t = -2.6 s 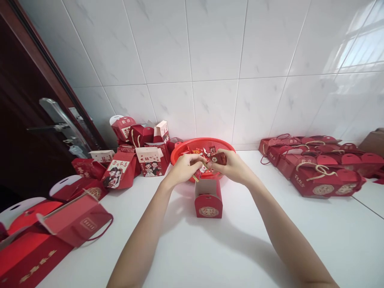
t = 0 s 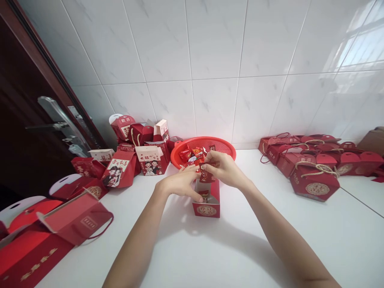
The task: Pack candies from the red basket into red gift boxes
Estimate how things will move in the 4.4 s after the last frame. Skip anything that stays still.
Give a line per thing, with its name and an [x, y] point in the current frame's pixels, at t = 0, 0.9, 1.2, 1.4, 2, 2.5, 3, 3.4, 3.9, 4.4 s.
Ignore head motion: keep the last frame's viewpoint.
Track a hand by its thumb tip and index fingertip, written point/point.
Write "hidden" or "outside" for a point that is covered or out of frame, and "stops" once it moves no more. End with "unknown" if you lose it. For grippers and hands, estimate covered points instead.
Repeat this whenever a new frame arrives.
red gift box with gold round emblem: [207, 201] [207, 201] [207, 201] [209, 201] [218, 197] [218, 200] [217, 202] stops
bunch of dark red wrapped candies: [206, 174] [210, 186] [209, 196] [209, 196] hidden hidden hidden hidden hidden hidden
left hand: [203, 201]/[203, 187] [201, 204]/[206, 180] [202, 203]/[205, 179] [204, 198]/[204, 180] [213, 190]/[211, 189] [218, 203]/[216, 185] [218, 202]/[221, 179] [221, 199]/[217, 188] [211, 194]/[210, 194] [220, 198]/[213, 193]
right hand: [203, 165]/[208, 167] [211, 177]/[209, 180] [212, 186]/[210, 187] [217, 184]/[213, 182] [226, 188]/[221, 184] [222, 194]/[214, 182] [219, 198]/[210, 182] [220, 192]/[217, 190] [223, 196]/[218, 189] [218, 199]/[220, 183]

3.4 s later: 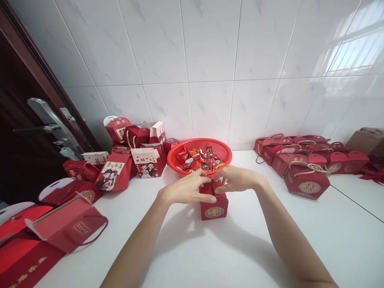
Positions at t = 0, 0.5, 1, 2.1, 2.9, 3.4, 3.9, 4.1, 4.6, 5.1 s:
red gift box with gold round emblem: [214, 203] [213, 204] [216, 202] [348, 188] hidden hidden hidden [335, 179] stops
pinkish-red gift box with red cord handles: [68, 223] [68, 223] [68, 223] [68, 223] [68, 223] [71, 227] [142, 207] [191, 199] [218, 210] [215, 208]
left hand: [217, 199]/[214, 189] [208, 196]/[207, 195] [217, 199]/[210, 195] [237, 211]/[238, 205] [135, 185]/[137, 180] [89, 200]/[71, 203] [145, 197]/[143, 197] [185, 193]/[183, 195] [218, 205]/[213, 216] [208, 222]/[215, 184]
right hand: [217, 193]/[214, 191] [220, 197]/[215, 190] [215, 200]/[216, 184] [336, 179]/[358, 176] unknown

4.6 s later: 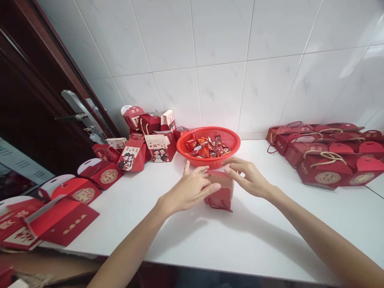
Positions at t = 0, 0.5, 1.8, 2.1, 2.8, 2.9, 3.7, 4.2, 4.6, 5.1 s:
bunch of yellow and red wrapped candies: hidden hidden hidden hidden hidden hidden hidden [216, 140] [221, 136] [225, 133]
left hand: [220, 186]/[215, 196] [210, 200]/[219, 168] [214, 156]/[218, 158] [210, 160]/[214, 155] [210, 160]/[214, 156] [210, 158]/[214, 156] [211, 140]/[210, 138] [211, 135]/[210, 131] [215, 141]/[218, 136] [217, 135]/[217, 132]
right hand: [226, 169]/[230, 182] [228, 188]/[216, 164] [219, 133]/[218, 135] [213, 142]/[212, 142] [214, 143]/[212, 142] [214, 142]/[213, 141] [219, 149]/[216, 147] [216, 140]/[217, 141] [216, 131]/[217, 132] [219, 132]/[223, 129]

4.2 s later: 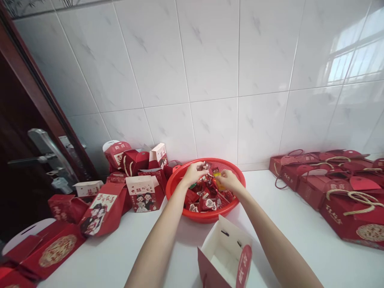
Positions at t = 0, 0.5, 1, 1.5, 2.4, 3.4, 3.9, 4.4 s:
bunch of yellow and red wrapped candies: [217, 178] [224, 174] [227, 170] [228, 168] [230, 166] [231, 167] [225, 160] [231, 193]
bunch of red wrapped candies: hidden hidden hidden hidden hidden [211, 174] [212, 193] [215, 235]
left hand: [210, 171]/[209, 166] [216, 180]/[220, 173] [218, 173]/[217, 167] [217, 180]/[217, 179] [215, 192]/[227, 186] [216, 169]/[210, 175] unknown
right hand: [216, 178]/[219, 179] [216, 167]/[218, 169] [221, 169]/[225, 165] unknown

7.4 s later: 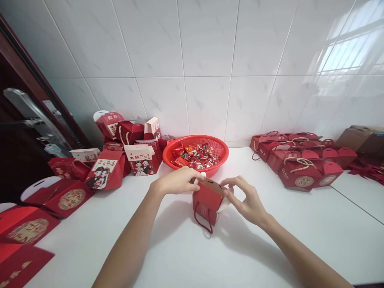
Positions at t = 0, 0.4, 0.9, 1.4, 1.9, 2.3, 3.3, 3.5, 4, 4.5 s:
pinkish-red gift box with red cord handles: [209, 202] [211, 200] [212, 202] [213, 202] [217, 203] [216, 202] [216, 202] [218, 199] [222, 189] [226, 182]
left hand: [200, 187]/[199, 190] [200, 187]/[206, 177] [202, 188]/[205, 188] [216, 192]/[207, 195] [215, 197]/[218, 191] [213, 197]/[219, 186] [222, 180]/[223, 171] [222, 171]/[224, 164] [222, 166]/[225, 148] [225, 176]/[215, 148]
right hand: [225, 190]/[221, 187] [226, 196]/[218, 192] [220, 196]/[220, 182] [217, 197]/[218, 184] [227, 185]/[221, 189] [234, 182]/[233, 178] [224, 197]/[218, 187] [224, 188]/[218, 174] [215, 169]/[210, 157] [226, 159]/[219, 152]

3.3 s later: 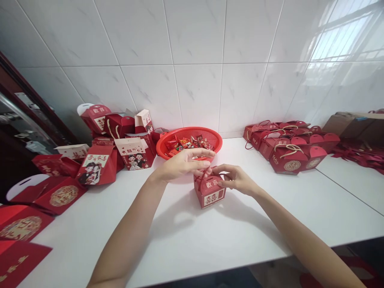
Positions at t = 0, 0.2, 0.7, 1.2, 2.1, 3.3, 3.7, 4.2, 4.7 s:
pinkish-red gift box with red cord handles: [209, 188] [211, 185] [215, 175] [219, 168] [223, 176] [346, 183] [326, 169] [327, 171] [337, 168]
left hand: [213, 166]/[215, 159] [213, 157]/[216, 151] [213, 151]/[216, 135] [217, 163]/[207, 137] [216, 172]/[215, 172] [223, 188]/[229, 182] [222, 188]/[229, 184] [223, 189]/[229, 187] [223, 189]/[229, 188]
right hand: [217, 183]/[211, 174] [216, 174]/[211, 162] [207, 157]/[202, 146] [218, 147]/[211, 141] [223, 159]/[213, 152] [352, 157]/[350, 154] [330, 145]/[334, 139] [338, 160]/[345, 160] [297, 159]/[295, 156]

